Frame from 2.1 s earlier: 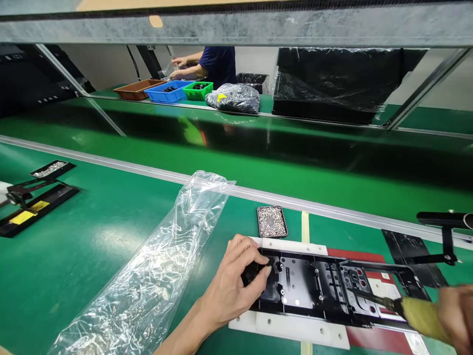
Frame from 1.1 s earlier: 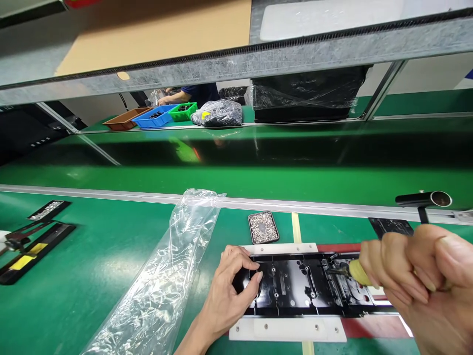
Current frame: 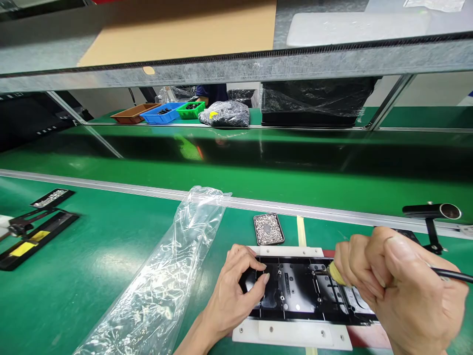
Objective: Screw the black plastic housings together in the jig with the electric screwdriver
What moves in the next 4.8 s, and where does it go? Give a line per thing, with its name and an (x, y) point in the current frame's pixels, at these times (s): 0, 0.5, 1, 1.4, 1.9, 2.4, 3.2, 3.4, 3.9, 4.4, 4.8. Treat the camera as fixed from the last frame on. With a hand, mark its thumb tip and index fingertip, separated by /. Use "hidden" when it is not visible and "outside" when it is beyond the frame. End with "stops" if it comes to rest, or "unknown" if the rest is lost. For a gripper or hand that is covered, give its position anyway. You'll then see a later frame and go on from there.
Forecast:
yellow corded electric screwdriver: (338, 272) (333, 271) (349, 280) (345, 276) (360, 256) (351, 248) (352, 242) (353, 242) (355, 259) (364, 271) (358, 267)
left hand: (262, 273)/(261, 275) (262, 273)/(262, 275) (258, 269)/(263, 266) (331, 244)/(324, 226) (426, 268)/(384, 228) (406, 258)/(372, 224) (385, 255)/(374, 226) (389, 256)/(395, 231) (409, 261)/(398, 245) outside/(394, 261) (421, 261)/(388, 259)
right hand: (380, 232)/(390, 290) (365, 227)/(373, 281) (354, 225)/(357, 263) (342, 227)/(340, 252) (333, 232)/(322, 247) (326, 233)/(312, 247) (326, 232)/(324, 246) (327, 230)/(327, 246) (324, 233)/(325, 252) (335, 243)/(336, 261) (332, 242)/(335, 261)

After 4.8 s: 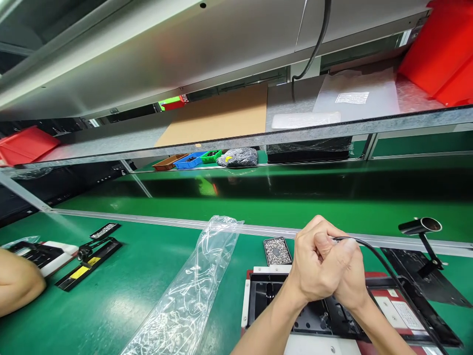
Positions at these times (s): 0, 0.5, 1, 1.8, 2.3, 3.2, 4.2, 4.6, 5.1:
right hand: (309, 238)/(322, 261) (307, 238)/(320, 259) (306, 237)/(322, 260) (307, 236)/(324, 259) (308, 236)/(326, 261) (306, 236)/(315, 255) (306, 236)/(316, 259) (306, 239)/(318, 259) (304, 238)/(320, 259)

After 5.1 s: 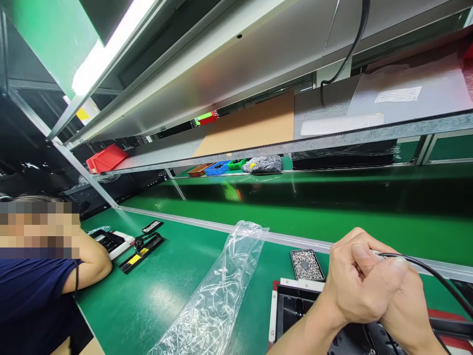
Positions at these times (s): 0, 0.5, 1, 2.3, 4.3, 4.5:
right hand: (342, 255)/(362, 281) (342, 255)/(362, 282) (345, 250)/(352, 275) (343, 258)/(366, 282) unknown

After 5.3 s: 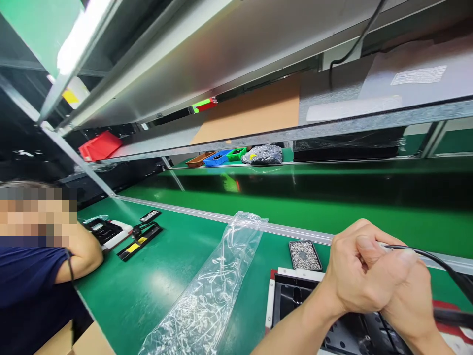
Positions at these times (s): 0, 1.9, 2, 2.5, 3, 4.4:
left hand: (416, 258)/(405, 263) (416, 256)/(404, 263) (423, 258)/(404, 262) (427, 258)/(406, 262) (432, 259)/(410, 266) (436, 260)/(408, 270)

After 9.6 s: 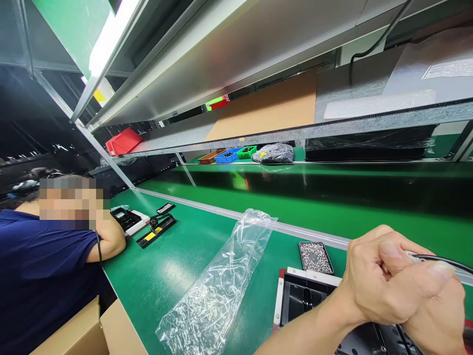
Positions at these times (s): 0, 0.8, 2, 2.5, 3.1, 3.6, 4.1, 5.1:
yellow corded electric screwdriver: (405, 272) (403, 278) (408, 269) (407, 270) (409, 281) (386, 296) (383, 296) (389, 299)
left hand: outside/(433, 280) (459, 271)/(433, 273) outside/(433, 278) outside/(432, 279) (410, 260)/(389, 216) (307, 260)/(312, 257) (305, 266)/(315, 270) (309, 274)/(313, 277)

